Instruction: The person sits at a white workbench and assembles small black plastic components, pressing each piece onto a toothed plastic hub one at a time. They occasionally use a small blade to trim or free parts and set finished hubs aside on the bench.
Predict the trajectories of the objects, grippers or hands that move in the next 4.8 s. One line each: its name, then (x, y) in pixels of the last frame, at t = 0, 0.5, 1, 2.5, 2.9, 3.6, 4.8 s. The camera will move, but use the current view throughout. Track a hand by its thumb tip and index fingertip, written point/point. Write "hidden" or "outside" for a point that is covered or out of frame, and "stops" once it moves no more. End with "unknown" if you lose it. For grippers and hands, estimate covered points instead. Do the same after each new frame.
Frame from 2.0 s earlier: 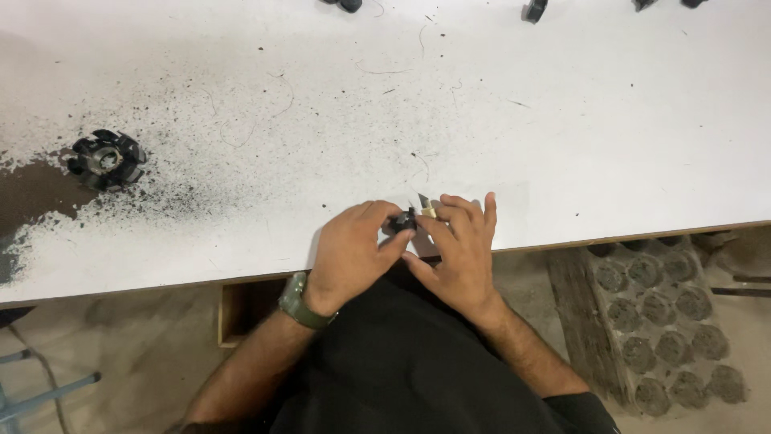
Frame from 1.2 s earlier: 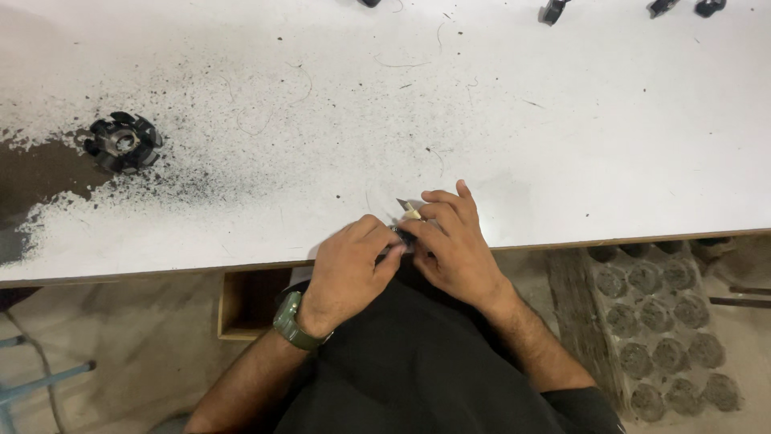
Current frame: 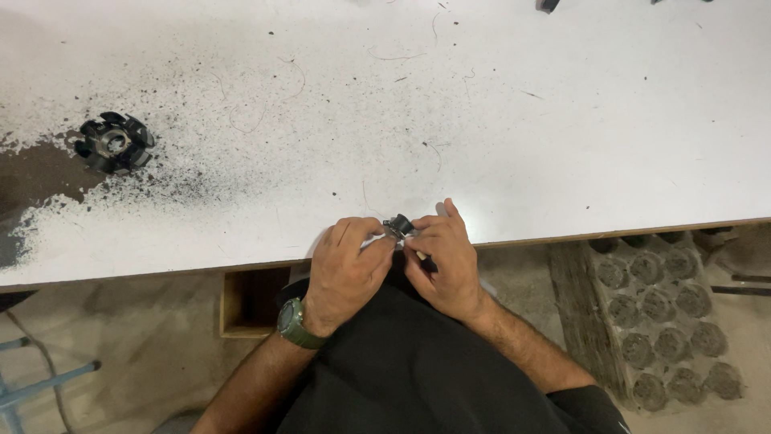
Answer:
small blade with taped handle: (418, 248) (418, 250) hidden (426, 211) (432, 206) (417, 253) (383, 262)
left hand: (391, 248)/(391, 239) (390, 242)/(388, 235) (386, 245)/(389, 234) (399, 226)/(396, 219) (391, 234)/(386, 228) (386, 241)/(381, 238) (203, 196)/(165, 166)
right hand: (408, 250)/(410, 244) (412, 253)/(413, 247) (407, 249)/(404, 247) (412, 247)/(418, 226) (414, 244)/(420, 218) (407, 253)/(409, 239) (381, 278)/(385, 273)

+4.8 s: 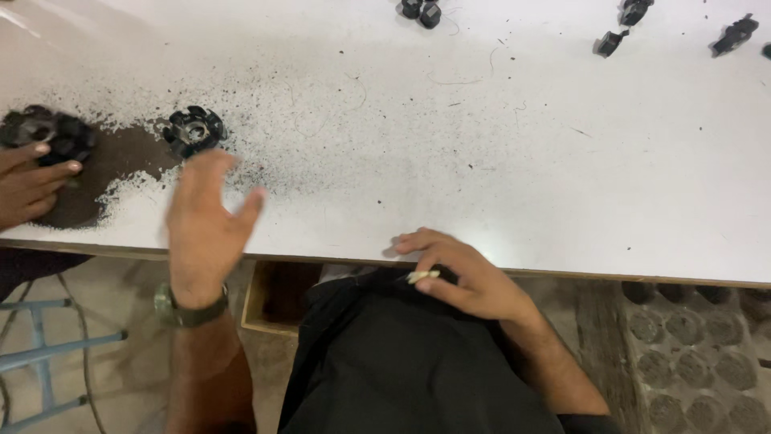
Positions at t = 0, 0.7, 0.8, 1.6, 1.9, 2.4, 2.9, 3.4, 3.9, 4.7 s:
small blade with taped handle: (422, 276) (483, 252) (485, 248) (467, 231) (464, 232) (452, 252) (448, 264) (443, 260) (446, 256) (449, 249)
black toothed hub: (195, 131) (301, 161) (320, 169) (424, 232) (427, 229) (420, 243) stops
left hand: (267, 191)/(241, 160) (291, 192)/(253, 115) (313, 200)/(270, 121) (423, 219)/(413, 212) (425, 233)/(417, 214) (425, 253)/(417, 236) (418, 254)/(419, 241) (424, 256)/(423, 243) (421, 247)/(416, 241) (415, 234)/(415, 226)
right hand: (418, 291)/(422, 286) (482, 261)/(483, 254) (485, 257)/(486, 251) (463, 241)/(480, 227) (458, 241)/(475, 227) (444, 255)/(453, 242) (441, 263)/(448, 254) (436, 258)/(440, 249) (440, 259)/(445, 249) (441, 247)/(449, 240)

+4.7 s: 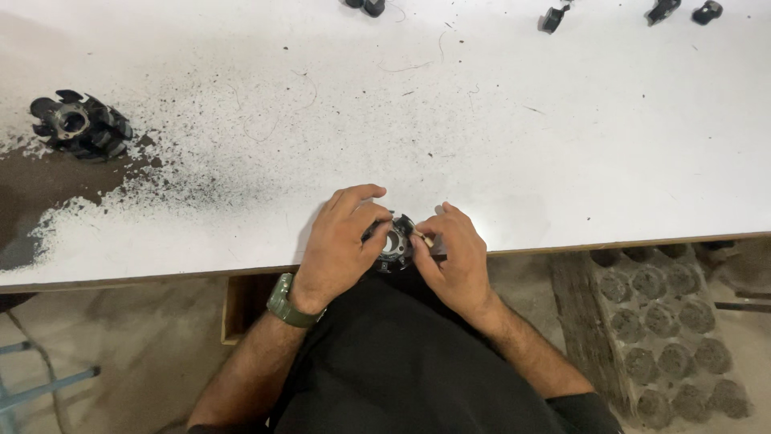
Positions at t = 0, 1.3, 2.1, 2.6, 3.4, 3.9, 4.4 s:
small blade with taped handle: (423, 237) (414, 250) (496, 193) (490, 197) (490, 203) (430, 232) (423, 236)
black toothed hub: (390, 241) (386, 246) (523, 174) (544, 149) stops
black toothed hub: (71, 121) (71, 121) (72, 119) (198, 154) (399, 222) stops
black toothed hub: (94, 135) (94, 135) (95, 132) (207, 170) (266, 182) stops
left hand: (388, 227)/(386, 219) (381, 243)/(381, 232) (44, 72)/outside (235, 150)/(143, 98) (420, 235)/(408, 191) (400, 227)/(397, 217) (402, 232)/(397, 223)
right hand: (415, 236)/(422, 229) (401, 248)/(405, 240) (496, 203)/(504, 196) (490, 204)/(497, 198) (487, 209)/(498, 201) (422, 235)/(430, 224) (417, 237)/(419, 225)

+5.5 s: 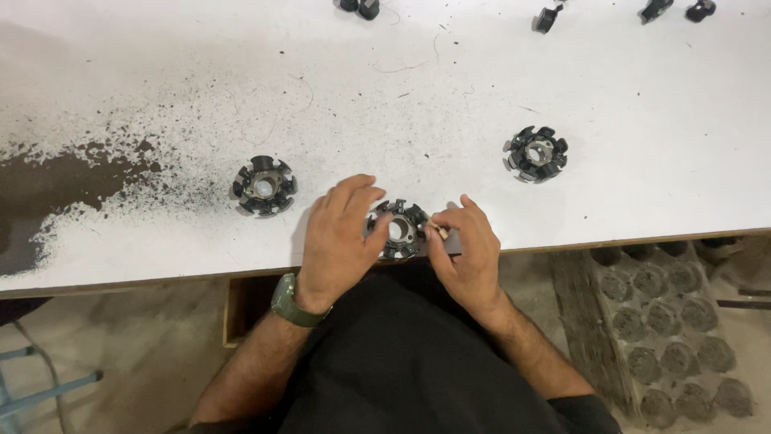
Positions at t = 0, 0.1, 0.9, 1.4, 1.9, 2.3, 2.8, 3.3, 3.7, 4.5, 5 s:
small blade with taped handle: (438, 229) (434, 228) (431, 237) (428, 242) (423, 237) (492, 207) (448, 228) (418, 222) (412, 225) stops
black toothed hub: (398, 229) (398, 229) (403, 234) (401, 236) (407, 236) (498, 181) stops
black toothed hub: (264, 187) (264, 187) (264, 187) (264, 187) (264, 187) (271, 181) (381, 220) (384, 220) (381, 222) stops
left hand: (386, 220)/(378, 198) (397, 221)/(393, 201) (401, 220)/(399, 209) (394, 226)/(394, 211) (390, 226)/(390, 217) (305, 189)/(232, 143) (398, 244)/(380, 206) (390, 219)/(383, 202) (382, 220)/(379, 210) (383, 220)/(377, 216) (375, 214)/(366, 209)
right hand: (428, 228)/(436, 218) (426, 227)/(433, 217) (422, 239)/(427, 227) (418, 242)/(422, 232) (419, 239)/(422, 228) (488, 211)/(498, 206) (446, 233)/(457, 224) (412, 225)/(414, 214) (405, 231)/(405, 216) stops

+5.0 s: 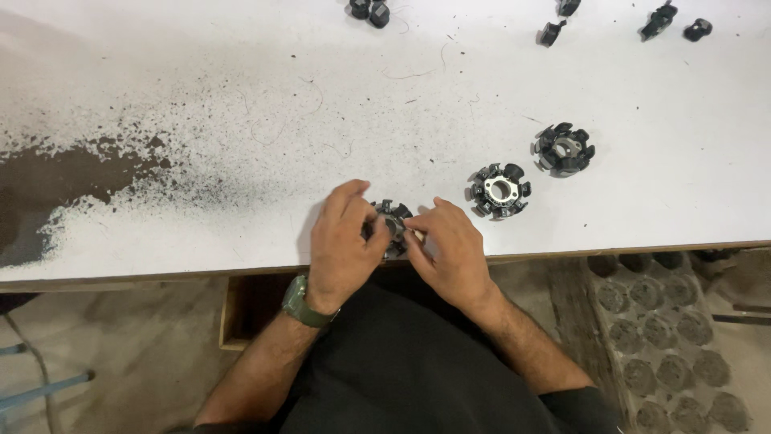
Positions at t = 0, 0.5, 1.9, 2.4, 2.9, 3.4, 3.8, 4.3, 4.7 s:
small blade with taped handle: (417, 233) (420, 223) (416, 236) (415, 243) (415, 243) (422, 234) (573, 204) (642, 204) (634, 197)
black toothed hub: (564, 149) (564, 149) (564, 149) (564, 149) (564, 149) (564, 149) (564, 149) (564, 149) (603, 139)
black toothed hub: (499, 190) (499, 190) (499, 190) (499, 190) (499, 190) (499, 190) (499, 190) (513, 192) (599, 135)
black toothed hub: (385, 229) (386, 231) (392, 236) (389, 238) (390, 238) (392, 237) (405, 230) (497, 189) (588, 134)
left hand: (379, 217)/(371, 212) (388, 223)/(382, 209) (382, 225)/(383, 211) (381, 233)/(382, 219) (382, 234)/(382, 219) (376, 222)/(372, 213) (437, 262)/(434, 198) (536, 215)/(557, 158) (637, 164)/(663, 98)
right hand: (408, 235)/(411, 222) (410, 223)/(413, 214) (405, 241)/(407, 226) (402, 240)/(405, 232) (401, 242)/(405, 233) (411, 234)/(414, 224) (575, 213)/(579, 209) (640, 212)/(646, 208) (632, 209)/(640, 204)

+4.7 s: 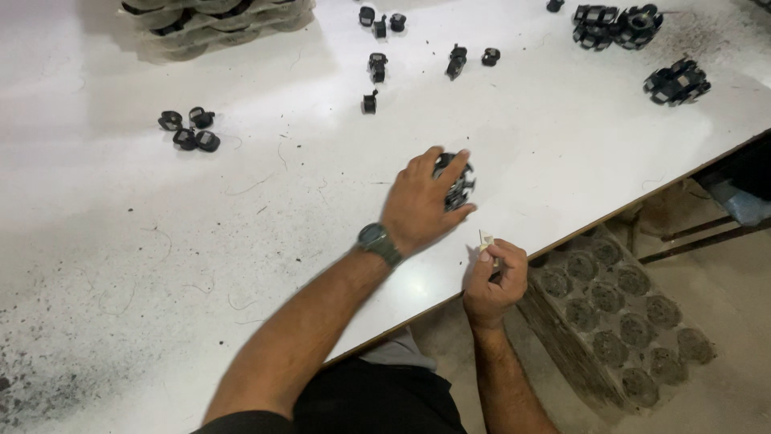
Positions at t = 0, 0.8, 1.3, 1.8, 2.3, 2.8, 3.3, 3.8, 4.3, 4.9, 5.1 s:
small blade with taped handle: (485, 241) (479, 238) (299, 174) (132, 261) outside (319, 267) (326, 274) (310, 280) (306, 284) (250, 319) (244, 334)
black toothed hub: (451, 187) (541, 80) (541, 80) (541, 80) (541, 80) (541, 80) (541, 80) hidden hidden hidden hidden
black toothed hub: (449, 182) (539, 75) (539, 75) (539, 75) (539, 75) (539, 75) (539, 75) hidden hidden hidden hidden
black toothed hub: (447, 177) (538, 69) (538, 69) (538, 69) (538, 69) (538, 69) (538, 69) hidden hidden hidden hidden
small black plastic bobbin: (170, 121) (170, 121) (170, 121) (170, 121) (170, 121) (151, 119) (146, 198) (139, 311) stops
small black plastic bobbin: (201, 117) (201, 117) (201, 117) (201, 117) (201, 117) (182, 120) (226, 225) (181, 320) stops
small black plastic bobbin: (207, 141) (207, 141) (207, 141) (207, 141) (207, 141) (181, 140) (164, 228) (134, 371) (136, 372) (211, 377) (226, 371)
left hand: (475, 211)/(466, 152) (236, 433)/(227, 383) (78, 252)/(44, 228) (208, 416)/(198, 347) outside (180, 149)/(123, 101) (243, 253)/(233, 223) (97, 371)/(86, 341) (179, 372)/(136, 364) (217, 378)/(222, 354) (223, 369)/(225, 344)
right hand: (489, 252)/(492, 246) (477, 247)/(487, 246) (297, 168)/(296, 161) (142, 290)/(126, 259) outside (329, 285)/(324, 271) (332, 290)/(330, 277) (314, 292)/(312, 282) (313, 296)/(311, 286) (263, 367)/(247, 337) (254, 378)/(241, 346)

